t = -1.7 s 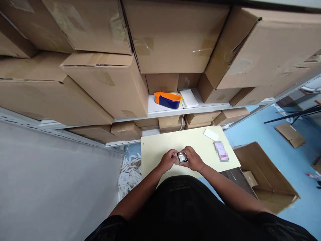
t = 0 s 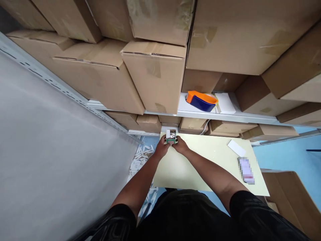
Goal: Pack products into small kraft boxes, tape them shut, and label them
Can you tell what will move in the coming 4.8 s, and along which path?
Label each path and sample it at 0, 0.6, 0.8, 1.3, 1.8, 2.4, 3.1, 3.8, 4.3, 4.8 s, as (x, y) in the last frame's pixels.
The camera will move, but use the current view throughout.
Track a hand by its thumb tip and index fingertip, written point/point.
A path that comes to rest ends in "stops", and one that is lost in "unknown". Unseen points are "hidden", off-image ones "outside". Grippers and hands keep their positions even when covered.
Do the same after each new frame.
orange and blue tape dispenser: (202, 102) (202, 102) (202, 102) (205, 105) (220, 163) (221, 163) (223, 164) stops
left hand: (170, 144)/(168, 135) (166, 150)/(164, 143) (162, 164)/(161, 160) (166, 174)/(167, 170) (171, 174)/(173, 172) (195, 192)/(194, 188) outside unknown
right hand: (173, 146)/(174, 139) (182, 146)/(182, 140) (204, 122)/(205, 115) (208, 116)/(211, 113) (223, 172)/(223, 172) (227, 173)/(223, 167) (175, 231)/(174, 221) outside unknown

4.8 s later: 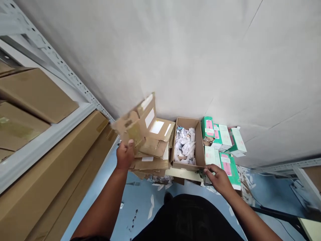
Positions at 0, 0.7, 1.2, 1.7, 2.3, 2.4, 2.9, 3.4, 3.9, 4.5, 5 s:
small kraft box with white labels: (136, 124) outside outside outside outside outside outside outside outside outside outside
left hand: (133, 141)/(133, 137) (302, 229)/(283, 211) outside outside outside outside outside outside outside outside outside
right hand: (206, 170)/(204, 171) outside unknown

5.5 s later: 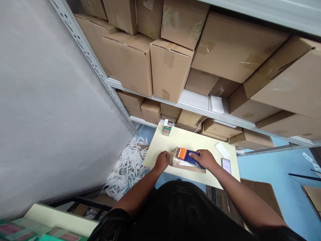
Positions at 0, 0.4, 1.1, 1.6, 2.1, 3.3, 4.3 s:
orange and blue tape dispenser: (189, 157) (189, 156) (210, 160) (212, 162) (207, 157) (215, 159) (214, 168)
small kraft box with white labels: (187, 161) (189, 163) (197, 148) (199, 148) (190, 156) stops
left hand: (170, 153)/(170, 156) (179, 167)/(178, 147) (179, 168)/(180, 149) (194, 162)/(191, 144) (176, 160)/(187, 149) (183, 162)/(187, 146) (184, 158)/(188, 147)
right hand: (189, 153)/(195, 160) (189, 152)/(195, 159) (211, 156)/(219, 164) (212, 157)/(220, 165) (206, 153)/(215, 160) (212, 156)/(219, 160) (219, 166)/(217, 172)

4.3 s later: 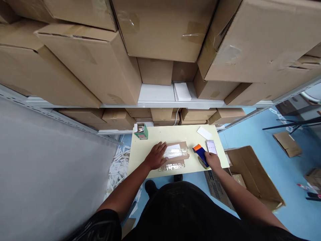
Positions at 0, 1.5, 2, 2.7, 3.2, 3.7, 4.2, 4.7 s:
small kraft box with white labels: (173, 154) (173, 157) (173, 153) (172, 155) (173, 155) (172, 154) (170, 155) (143, 212)
left hand: (167, 160)/(168, 147) (155, 150)/(159, 152) (160, 161)/(157, 154) (160, 159)/(160, 158) (160, 160)/(158, 157) unknown

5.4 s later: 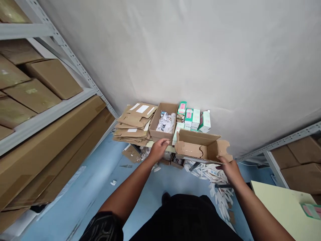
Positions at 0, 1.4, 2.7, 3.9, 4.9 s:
green and pink product box: (312, 211) (312, 211) (312, 211) (312, 211) outside
small kraft box with white labels: (200, 148) (186, 123) (246, 175) outside outside
crumpled white packing paper: hidden hidden (236, 168) outside outside
right hand: (216, 155)/(215, 155) (201, 134)/(202, 139) (256, 207)/(249, 208) outside outside

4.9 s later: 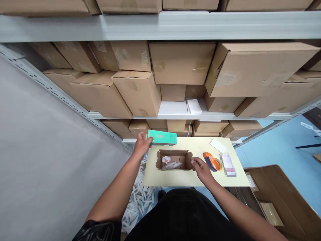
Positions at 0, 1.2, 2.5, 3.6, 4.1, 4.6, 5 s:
green and pink product box: (162, 138) (175, 163) outside outside outside hidden hidden
small kraft box with white labels: (175, 160) (174, 162) outside outside hidden hidden hidden
left hand: (153, 137)/(146, 133) (159, 162)/(158, 158) outside outside unknown
right hand: (192, 161)/(190, 160) (189, 164)/(190, 164) outside outside unknown

